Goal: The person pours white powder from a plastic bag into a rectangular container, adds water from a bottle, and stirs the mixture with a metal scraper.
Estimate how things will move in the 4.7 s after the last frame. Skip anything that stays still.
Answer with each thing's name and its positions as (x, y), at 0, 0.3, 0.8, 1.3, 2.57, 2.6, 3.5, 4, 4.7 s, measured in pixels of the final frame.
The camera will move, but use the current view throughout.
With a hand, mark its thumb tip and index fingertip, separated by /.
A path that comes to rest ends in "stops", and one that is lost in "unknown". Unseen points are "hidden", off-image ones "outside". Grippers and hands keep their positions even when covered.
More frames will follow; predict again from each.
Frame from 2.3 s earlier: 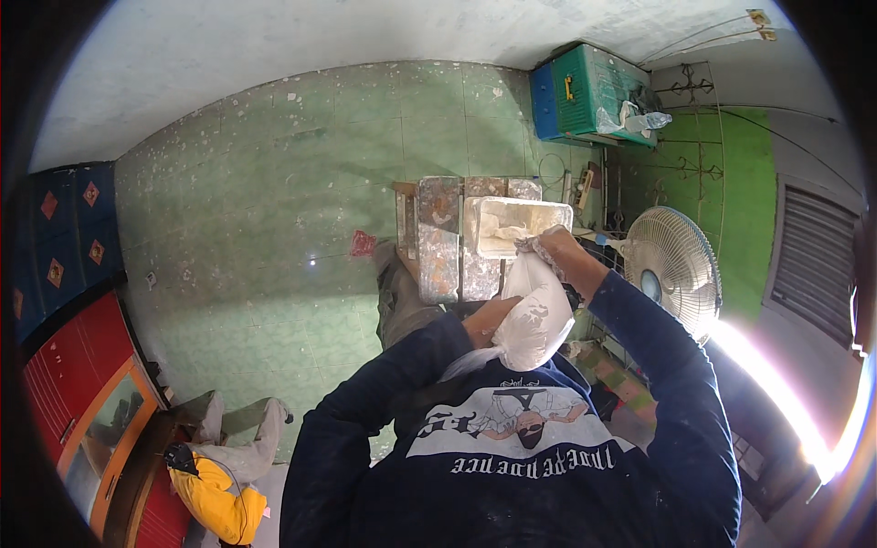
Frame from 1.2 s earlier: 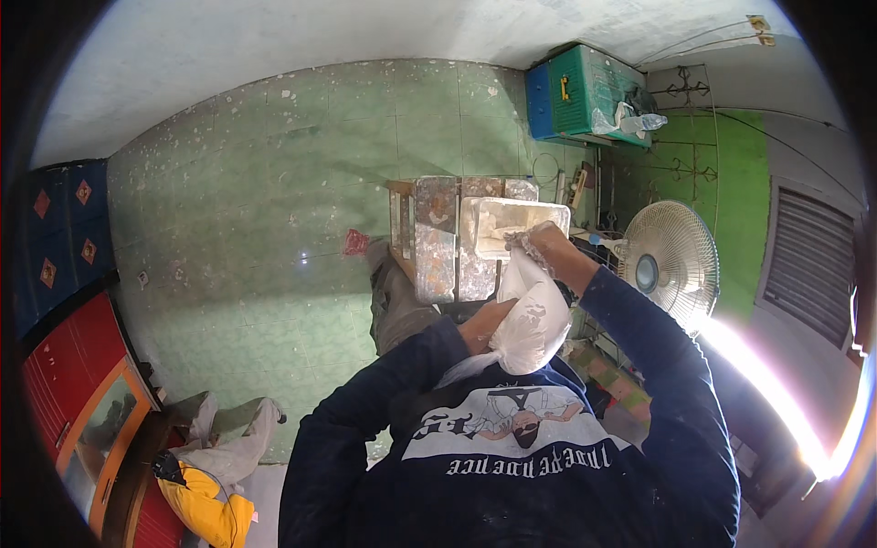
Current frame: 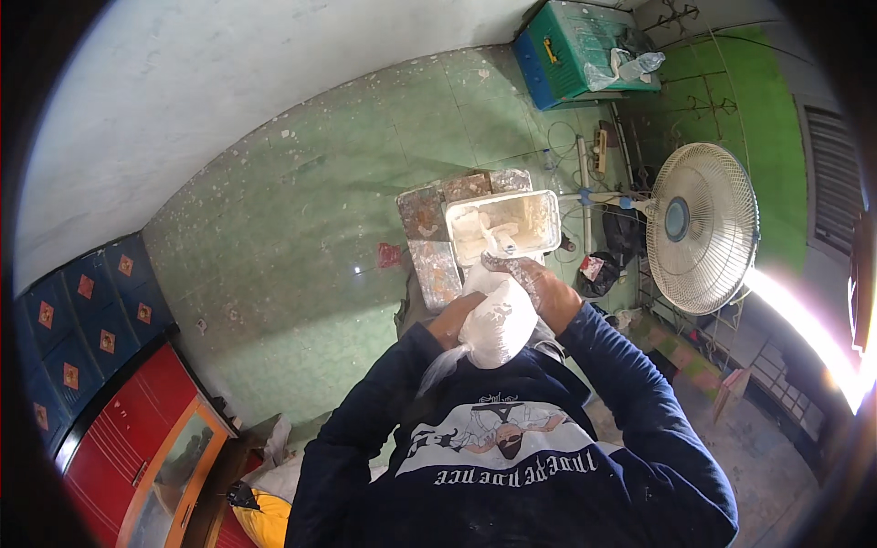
plastic bag of white powder: (496, 318) (495, 320) (480, 329) (481, 336) (475, 341) (475, 342) (478, 343) (480, 337) (475, 304)
left hand: (488, 299)/(499, 298) (489, 316)/(492, 306) (474, 334)/(472, 323) (474, 330)/(480, 326) (457, 359)/(468, 337) (457, 356)/(467, 339) (465, 345)/(473, 334) (467, 338)/(469, 322) (464, 312)/(462, 286)
right hand: (505, 291)/(495, 260) (503, 290)/(491, 261) (497, 288)/(494, 259) (497, 282)/(492, 254) (489, 263)/(479, 254) (488, 266)/(479, 254) (502, 256)/(477, 257) (501, 254)/(478, 255) (498, 249)/(485, 254)

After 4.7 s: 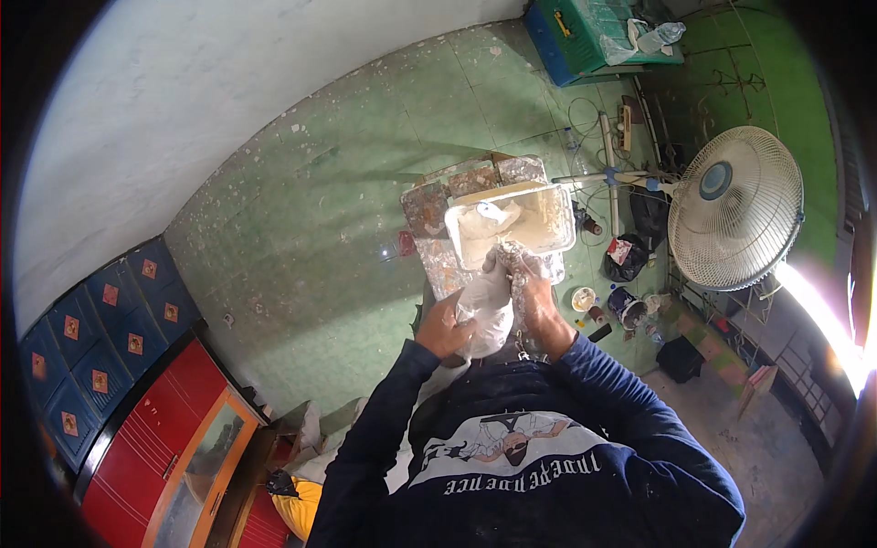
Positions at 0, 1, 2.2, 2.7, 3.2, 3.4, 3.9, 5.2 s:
plastic bag of white powder: (484, 310) (475, 283) (480, 287) (480, 281) (483, 280) (483, 281) (481, 281) (495, 300)
metal scraper: (496, 214) (496, 214) (496, 214) (496, 214) (496, 214) (496, 214) (496, 214) (471, 223)
left hand: (474, 315)/(473, 288) (481, 285)/(467, 262) (499, 281)/(497, 272) (496, 274)/(487, 264) (501, 276)/(493, 268) (500, 271)/(489, 266) (488, 272)/(476, 263) (425, 236)/(417, 230)
right hand: (505, 252)/(492, 258) (510, 297)/(500, 285) (513, 280)/(512, 271) (515, 280)/(514, 266) (516, 280)/(514, 267) (516, 276)/(514, 262) (528, 254)/(531, 224) (539, 237)/(539, 212)

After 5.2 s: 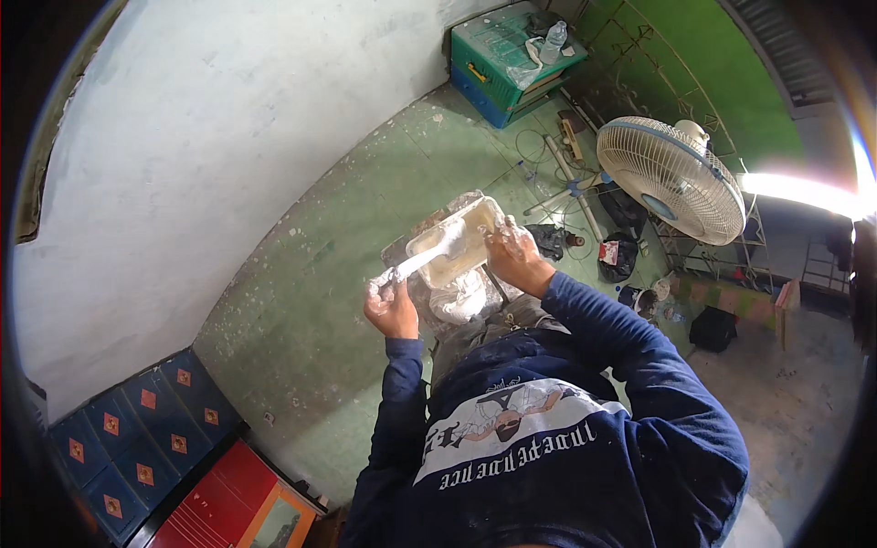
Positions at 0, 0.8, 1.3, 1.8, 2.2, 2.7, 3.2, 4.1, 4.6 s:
metal scraper: (430, 252) (433, 253) (458, 243) (479, 246) stops
left hand: (400, 273)/(392, 270) (414, 272)/(405, 272) (458, 247)/(446, 246) (411, 283)/(405, 280) (460, 309)/(436, 295) (469, 308)/(433, 292) (471, 302)/(449, 284) (487, 299)/(462, 284) (470, 298)/(449, 284)
right hand: (495, 249)/(487, 228) (490, 260)/(479, 239) (530, 255)/(528, 245) (519, 255)/(522, 238) (476, 287)/(476, 286) (477, 301)/(471, 294) (493, 304)/(486, 294) (486, 291)/(493, 283) (479, 283)/(487, 282)

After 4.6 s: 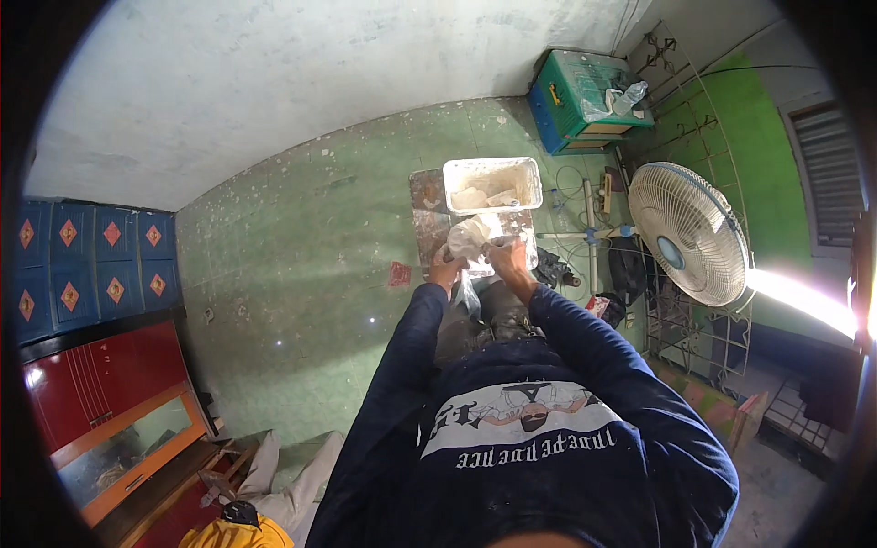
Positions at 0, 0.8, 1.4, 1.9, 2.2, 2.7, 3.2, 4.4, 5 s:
plastic bag of white powder: (470, 240) (486, 244) (493, 237) stops
white rectangular container: (492, 185) (492, 185) (492, 185) (492, 195) (488, 207) (486, 194) (491, 181) stops
clear plastic water bottle: (630, 97) (630, 97) (630, 97) (634, 98) (636, 109) (624, 62) (515, 100) (445, 220) (443, 221)
left hand: (467, 256)/(453, 239) (463, 253)/(454, 241) (461, 239)/(427, 176) (470, 236)/(450, 180) (464, 244)/(446, 202) (441, 220)/(424, 179) (534, 190)/(503, 131) (436, 251)/(420, 218) (430, 251)/(415, 220)
right hand: (484, 243)/(490, 248) (502, 246)/(507, 243) (550, 232)/(547, 220) (636, 102)/(645, 110) (640, 109)/(644, 103) (628, 65)/(629, 54) (555, 120)/(549, 100) (527, 186)/(520, 178) (535, 186)/(527, 176)

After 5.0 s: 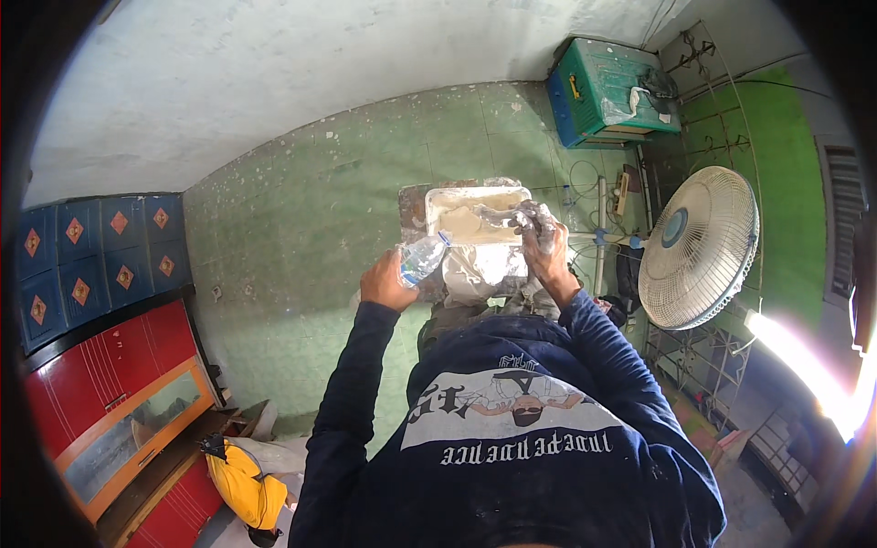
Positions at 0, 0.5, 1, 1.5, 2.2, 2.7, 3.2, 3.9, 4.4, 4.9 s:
metal scraper: (499, 216) (500, 217) (500, 217) (499, 217) (499, 217) (495, 220) (480, 216) (500, 219) (500, 217) (506, 213)
clear plastic water bottle: (422, 259) (422, 259) (423, 259) (422, 262) (413, 270) (416, 283) stops
left hand: (413, 279)/(400, 246) (415, 277)/(402, 244) (414, 279)/(400, 246) (417, 281)/(403, 250) (428, 281)/(406, 254) (439, 288)/(412, 262) (419, 243)/(409, 206) (444, 243)/(442, 189) stops
right hand: (526, 222)/(519, 209) (528, 221)/(521, 205) (528, 220)/(520, 207) (528, 224)/(518, 208) (533, 220)/(525, 207) (520, 220)/(512, 208) (475, 224)/(474, 210) (492, 228)/(495, 212) (484, 218)/(492, 208) (501, 223)/(501, 211)

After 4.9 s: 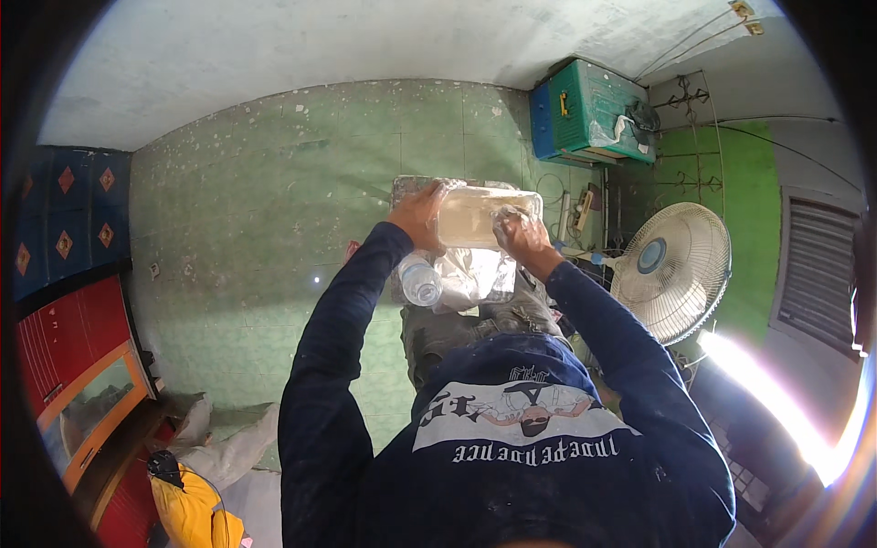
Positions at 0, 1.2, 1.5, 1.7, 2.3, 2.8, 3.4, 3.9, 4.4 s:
metal scraper: (503, 219) (468, 217) (472, 212) (469, 215) (470, 207) (490, 210) (513, 216) (511, 217) (478, 211)
right hand: (497, 228)/(498, 217) (467, 220)/(464, 211) (467, 219)/(463, 207) (467, 217)/(463, 200) (461, 212)/(465, 199) (473, 206)/(479, 203) (499, 219)/(513, 203) (503, 222)/(511, 205) (465, 216)/(475, 196)

